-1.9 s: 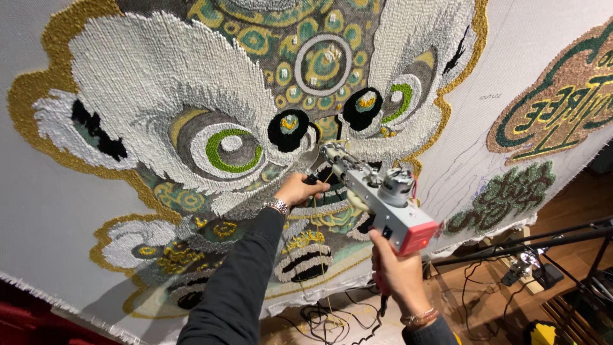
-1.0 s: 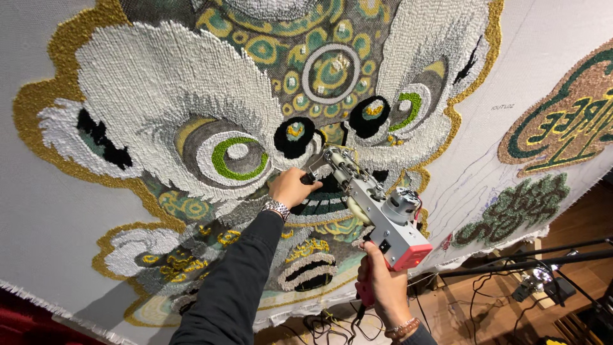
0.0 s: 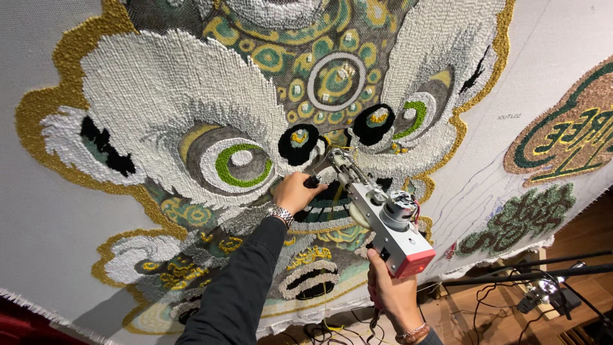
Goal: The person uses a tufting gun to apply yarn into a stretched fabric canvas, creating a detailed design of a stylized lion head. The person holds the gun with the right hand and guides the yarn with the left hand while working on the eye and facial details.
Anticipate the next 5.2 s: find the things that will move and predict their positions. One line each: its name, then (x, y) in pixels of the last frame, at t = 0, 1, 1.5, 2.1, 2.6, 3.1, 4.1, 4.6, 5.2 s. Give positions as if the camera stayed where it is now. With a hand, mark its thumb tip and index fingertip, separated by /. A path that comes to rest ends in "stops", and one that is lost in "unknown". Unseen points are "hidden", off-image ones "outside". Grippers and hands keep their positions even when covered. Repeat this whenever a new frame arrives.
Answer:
grey and red tufting gun: (383, 222) (384, 213) (384, 211) (385, 205) (385, 204) (387, 202) (459, 207) (488, 214) (491, 232)
left hand: (326, 186)/(311, 195) (330, 182)/(315, 186) (335, 181)/(320, 191) (333, 179)/(325, 189) (335, 176)/(322, 190) (336, 174)/(331, 187) (380, 194)/(385, 197) (397, 205)/(392, 200) (336, 165)/(335, 131)
right hand: (371, 251)/(374, 266) (379, 249)/(389, 233) (383, 249)/(390, 234) (390, 246)/(397, 240) (395, 245)/(405, 235) (408, 244)/(411, 227) (473, 251)/(469, 230) (508, 261)/(491, 240) (506, 281)/(473, 262)

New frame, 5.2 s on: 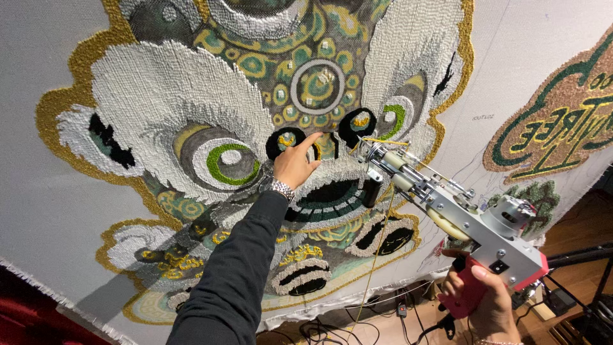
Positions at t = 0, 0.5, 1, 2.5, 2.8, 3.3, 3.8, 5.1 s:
grey and red tufting gun: (465, 225) (435, 226) (427, 220) (414, 203) (405, 198) (373, 186) stops
left hand: (321, 164)/(320, 132) (321, 175)/(319, 135) (325, 179)/(318, 152) (352, 201)/(350, 202) (352, 196)/(350, 199) (325, 181)/(316, 186) (317, 175)/(308, 188) (317, 178)/(311, 188)
right hand: (477, 270)/(449, 255) (448, 270)/(430, 262) (437, 262)/(413, 251) (423, 238)/(405, 237) (412, 230)/(403, 231) (375, 226)/(382, 202) (377, 228)/(384, 209) (381, 232)/(393, 219)

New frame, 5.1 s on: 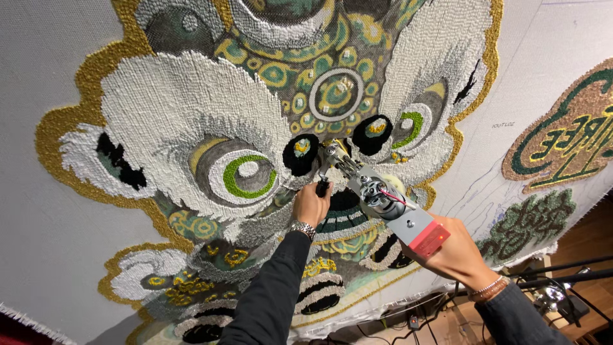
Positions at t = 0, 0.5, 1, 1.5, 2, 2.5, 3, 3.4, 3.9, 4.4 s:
grey and red tufting gun: (385, 199) (383, 203) (385, 200) (442, 193) (468, 197) (378, 240) (362, 261) (368, 259) (371, 247) (411, 249)
left hand: (328, 188)/(322, 198) (326, 192)/(316, 186) (328, 189)/(317, 190) (368, 198)/(374, 200) (379, 202)/(384, 198) (313, 251)/(318, 252) (303, 259)/(300, 267) (306, 257)/(307, 268) (313, 253)/(314, 260) (349, 248)/(346, 259)
right hand: (403, 244)/(414, 230) (402, 246)/(413, 230) (408, 247)/(423, 234) (461, 233)/(444, 218) (511, 237)/(464, 229) (376, 188)/(370, 176) (349, 165)/(337, 148) (354, 174)/(344, 169) (355, 189)/(345, 183) (356, 310)/(345, 295)

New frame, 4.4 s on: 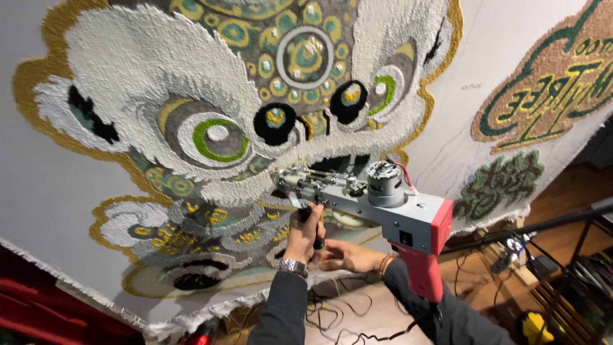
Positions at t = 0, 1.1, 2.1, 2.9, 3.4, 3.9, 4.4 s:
grey and red tufting gun: (378, 206) (340, 213) (378, 193) (421, 195) (425, 193) (423, 180) (427, 183)
left hand: (320, 207)/(317, 218) (304, 212)/(303, 218) (323, 198)/(328, 201) (348, 209)/(345, 221) (351, 202)/(352, 205) (352, 185)/(351, 187) (357, 182)/(351, 195)
right hand: (329, 265)/(320, 253) (582, 90)/(561, 92) (438, 229)/(418, 209) (446, 217)/(441, 222) (450, 213)/(443, 222) (444, 201)/(436, 212) (441, 211)/(431, 215)

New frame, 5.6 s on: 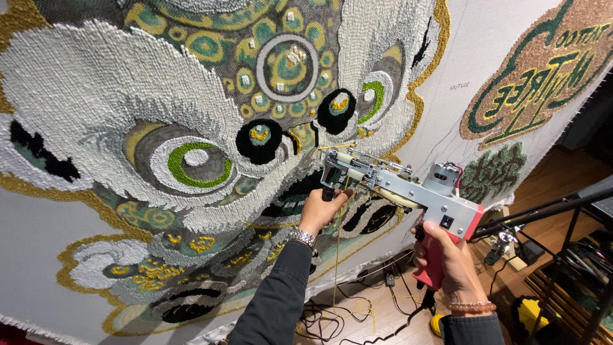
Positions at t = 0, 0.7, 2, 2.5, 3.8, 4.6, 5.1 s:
grey and red tufting gun: (418, 196) (418, 195) (414, 194) (418, 197) (400, 189) (380, 183) (366, 193)
left hand: (348, 194)/(343, 203) (347, 193)/(341, 200) (343, 191)/(338, 199) (346, 193)/(340, 201) (342, 184)/(339, 187) (331, 178)/(328, 179) (314, 171)/(303, 186)
right hand: (429, 226)/(425, 223) (426, 225)/(422, 225) (419, 223)/(415, 231) (425, 226)/(417, 233) (399, 221)/(404, 224) (375, 214)/(372, 224) (357, 228)/(361, 228)

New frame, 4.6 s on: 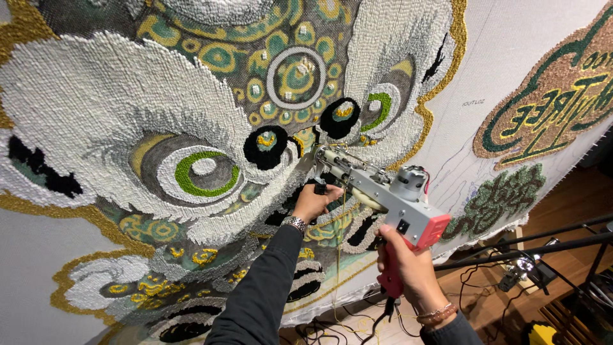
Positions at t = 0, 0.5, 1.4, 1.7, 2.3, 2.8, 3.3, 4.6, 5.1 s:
grey and red tufting gun: (391, 199) (376, 209) (378, 208) (375, 207) (376, 206) (375, 205) (378, 204) (373, 190) (372, 189)
left hand: (341, 191)/(338, 193) (325, 184)/(312, 198) (323, 178)/(311, 191) (321, 179)/(310, 191) (315, 177)/(303, 183) (315, 175)/(299, 175) (316, 174)/(302, 174) (319, 167)/(313, 181) (324, 164)/(315, 178)
right hand: (385, 231)/(382, 241) (366, 244)/(371, 244) (365, 240)/(369, 249) (364, 239)/(368, 242) (364, 237)/(367, 252) (363, 236)/(366, 244) (365, 234)/(367, 244) (375, 232)/(381, 219) (391, 230)/(396, 216)

